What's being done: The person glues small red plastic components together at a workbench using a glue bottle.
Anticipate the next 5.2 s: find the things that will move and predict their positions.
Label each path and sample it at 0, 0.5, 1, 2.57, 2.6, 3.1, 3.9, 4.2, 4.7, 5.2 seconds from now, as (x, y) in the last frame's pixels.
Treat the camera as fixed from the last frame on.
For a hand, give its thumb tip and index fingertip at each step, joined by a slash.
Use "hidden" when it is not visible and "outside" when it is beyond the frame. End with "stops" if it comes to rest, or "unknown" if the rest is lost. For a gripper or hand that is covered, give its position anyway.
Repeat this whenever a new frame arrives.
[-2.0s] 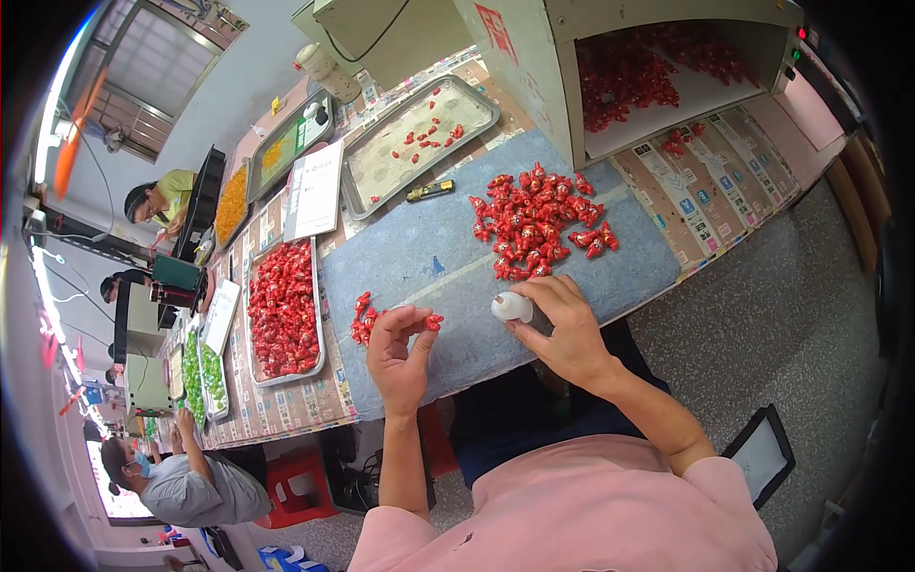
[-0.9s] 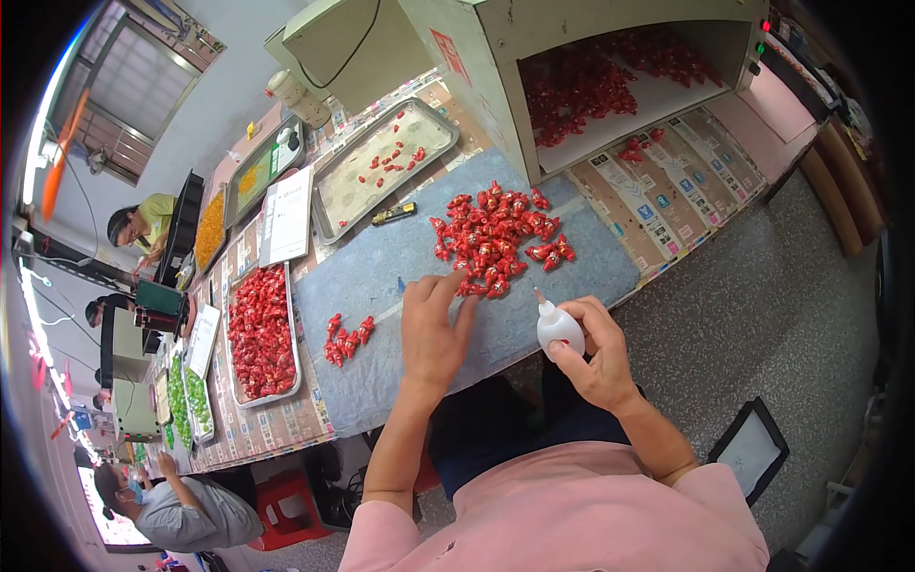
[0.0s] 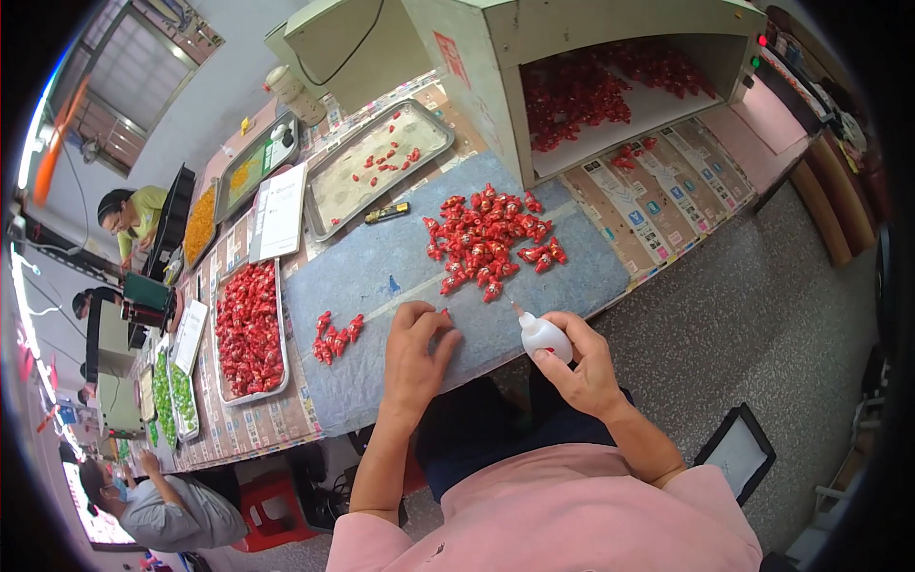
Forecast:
white glue bottle: (545, 337) (555, 349) (556, 359) (554, 363) (553, 363) (555, 359) (445, 327) stops
red plastic figure: (443, 313) (467, 335) (483, 343) (484, 345) (483, 345) (485, 346) (435, 374) (447, 376) (488, 379) (494, 369)
left hand: (445, 335)/(444, 320) (467, 344)/(463, 323) (483, 354)/(479, 335) (486, 357)/(482, 338) (486, 357)/(482, 339) (487, 356)/(483, 341) (434, 384)/(428, 365) (447, 385)/(442, 367) (487, 389)/(483, 371) (496, 379)/(486, 361)
right hand: (537, 354)/(540, 325) (534, 370)/(553, 330) (540, 377)/(558, 343) (537, 379)/(555, 346) (537, 379)/(555, 346) (538, 374)/(556, 343) (442, 342)/(445, 309) (480, 320)/(477, 288) (575, 139)/(571, 130) (560, 259)/(555, 250)

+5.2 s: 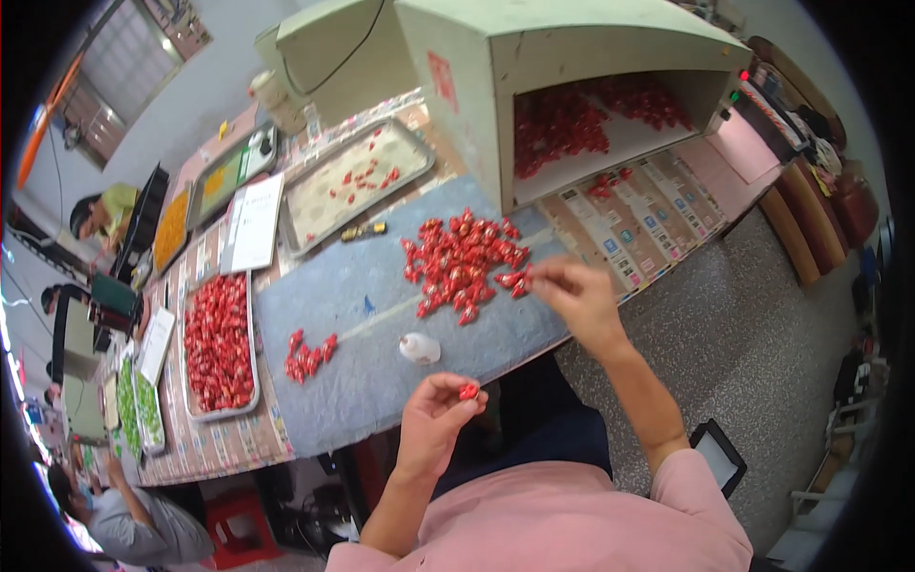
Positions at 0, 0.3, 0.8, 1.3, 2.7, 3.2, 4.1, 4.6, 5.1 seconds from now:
red plastic figure: (469, 392) (480, 393) (486, 402) (492, 405) (489, 409) (488, 408) (487, 414) (476, 414) (346, 373)
small red plastic piece: (528, 280) (494, 393) (495, 397) (498, 402) (498, 409) (496, 408) (494, 413) (483, 414) hidden
left hand: (471, 401)/(461, 383) (485, 405)/(466, 389) (488, 409)/(476, 401) (485, 410)/(482, 406) (487, 422)/(475, 408) (481, 417)/(476, 405) (484, 424)/(476, 417) (473, 423)/(466, 414) (351, 379)/(344, 374)
right hand: (534, 285)/(530, 276) (502, 401)/(497, 389) (506, 403)/(502, 393) (506, 405)/(504, 395) (508, 410)/(506, 401) (504, 411)/(502, 402) (499, 413)/(500, 407) (489, 413)/(488, 407) (502, 390)/(498, 382)

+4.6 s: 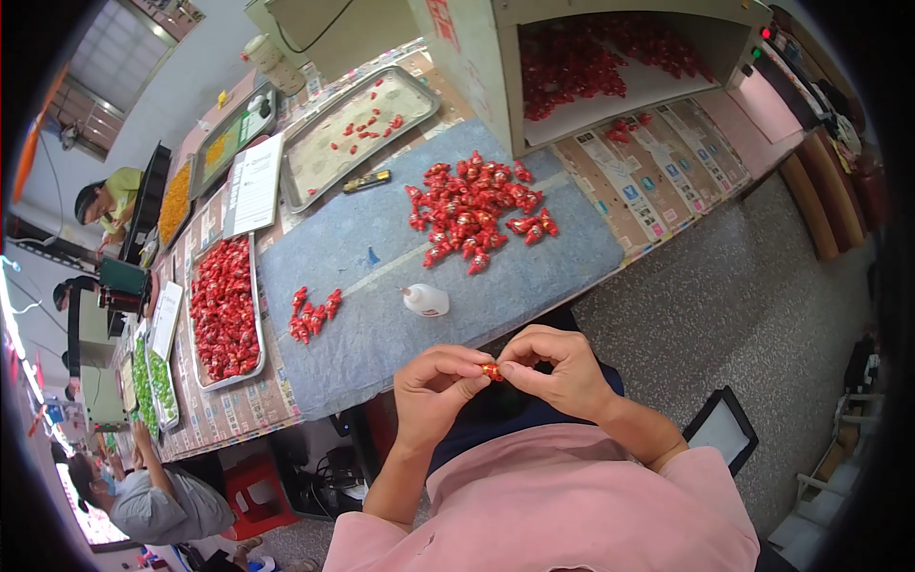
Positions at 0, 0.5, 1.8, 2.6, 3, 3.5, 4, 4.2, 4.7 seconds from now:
white glue bottle: (426, 300) (426, 300) (548, 326) (555, 346) (548, 347) (546, 346) (547, 348) (548, 350) (549, 356)
red plastic figure: (490, 370) (355, 327) (330, 328) stops
red plastic figure: hidden hidden (428, 262) (456, 329) (463, 330) stops
left hand: (487, 380)/(479, 371) (360, 334)/(353, 328) (438, 274)/(430, 258) (466, 341)/(453, 317) (471, 346)/(458, 322) (473, 347)/(459, 325) unknown
right hand: (504, 370)/(503, 363) (519, 345)/(515, 337) (533, 340)/(541, 299) (530, 371)/(558, 334) (522, 374)/(549, 332) (523, 369)/(547, 332) (523, 370)/(551, 334) (524, 373)/(552, 336) (524, 379)/(550, 343)

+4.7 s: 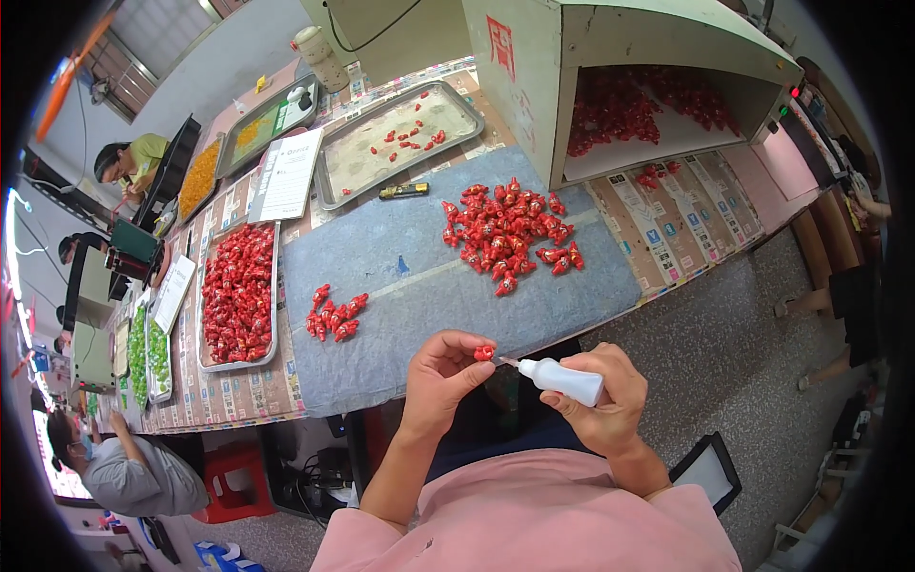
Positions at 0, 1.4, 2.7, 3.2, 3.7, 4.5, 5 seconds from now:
white glue bottle: (565, 380) (567, 366) (465, 314) stops
red plastic figure: (483, 353) (477, 352) (489, 388) (493, 371) (512, 383) (524, 387) (526, 391)
left hand: (491, 367)/(478, 345) (481, 366)/(473, 344) (485, 401)/(486, 375) (488, 388)/(491, 361) (509, 396)/(500, 377) (512, 397)/(513, 386) (517, 398)/(518, 392)
right hand: (538, 400)/(566, 368) (541, 382)/(570, 353) (584, 155)/(580, 145) (566, 289)/(567, 280) (528, 388)/(531, 375) (541, 393)/(539, 381) (543, 393)/(542, 386)

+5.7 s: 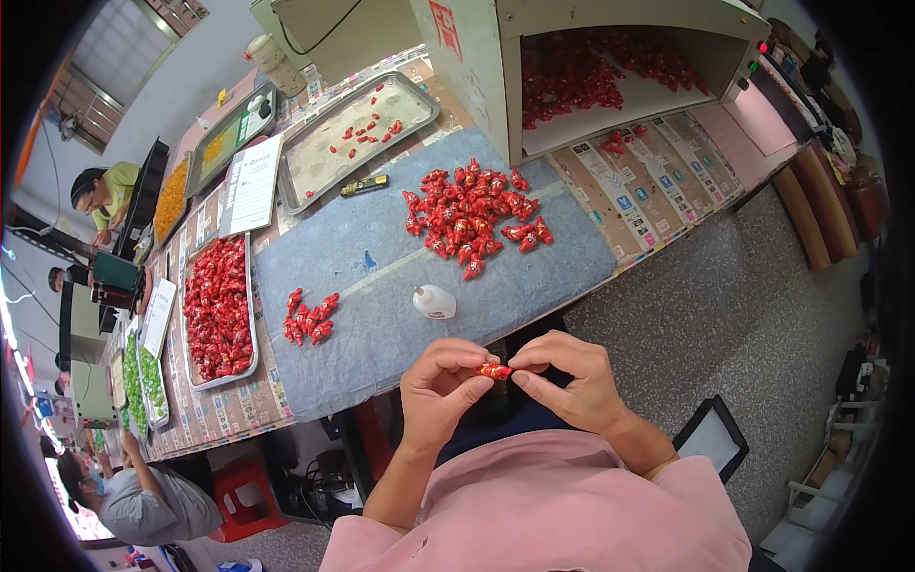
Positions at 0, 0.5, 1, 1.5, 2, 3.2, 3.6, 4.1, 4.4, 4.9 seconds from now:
white glue bottle: (435, 302) (435, 302) (435, 302) (460, 316) (534, 333) (547, 357) (540, 360) (533, 357) (535, 358) (540, 364)
red plastic figure: (495, 372) (487, 373) (334, 320) stops
left hand: (489, 379)/(479, 364) (479, 383)/(471, 368) (336, 328)/(325, 324) (394, 303)/(386, 293) (429, 264)/(427, 250) (442, 354)/(451, 327) (449, 347)/(459, 327) stops
right hand: (519, 376)/(518, 361) (508, 373)/(506, 360) (488, 334)/(486, 312) (455, 330)/(458, 293) (524, 347)/(529, 310) (521, 376)/(544, 342) (517, 380)/(537, 343) (515, 374)/(533, 338) (518, 372)/(537, 338) (518, 379)/(539, 347)

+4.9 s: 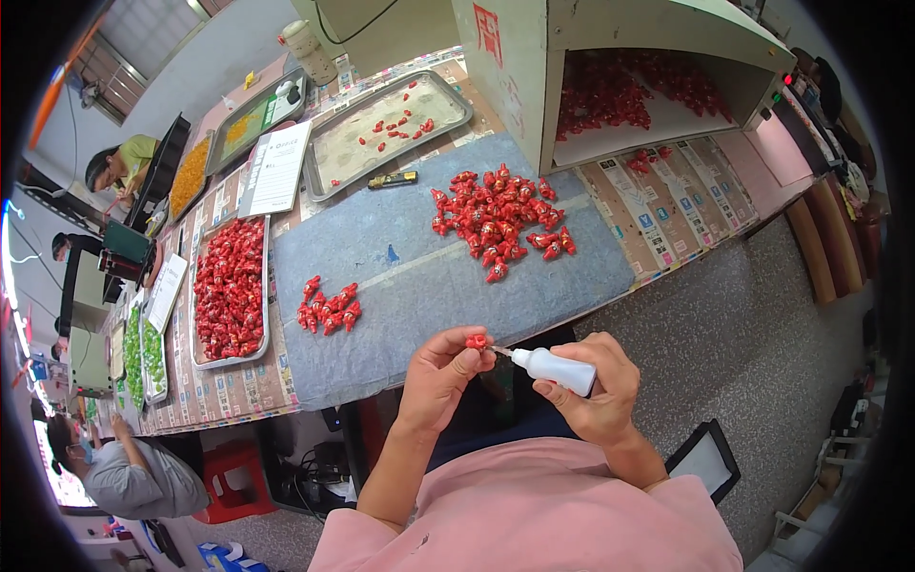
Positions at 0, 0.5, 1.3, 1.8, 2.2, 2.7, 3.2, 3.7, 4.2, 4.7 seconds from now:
white glue bottle: (558, 370) (555, 372) (509, 314) (453, 297) stops
red plastic figure: (478, 342) (480, 345) (455, 351) (444, 359) (468, 361) (481, 364) (495, 360) (508, 366) (512, 367) (509, 375)
small red plastic piece: hidden hidden hidden hidden hidden hidden (516, 346) (515, 362) (518, 364) (516, 375)
left hand: (471, 351)/(478, 332) (474, 353)/(481, 333) (450, 361)/(458, 339) (441, 371)/(443, 348) (466, 372)/(471, 352) (475, 379)/(480, 353) (485, 370)/(485, 344) (501, 379)/(497, 359) (504, 379)/(500, 364) (503, 386)/(498, 372)
right hand: (534, 384)/(558, 354) (532, 386)/(557, 357) (499, 325)/(514, 298) (491, 303)/(491, 269) (586, 137)/(581, 126) (581, 145)/(582, 136) (526, 349)/(521, 341) (524, 362)/(522, 356) (525, 367)/(522, 361) (523, 380)/(522, 370)

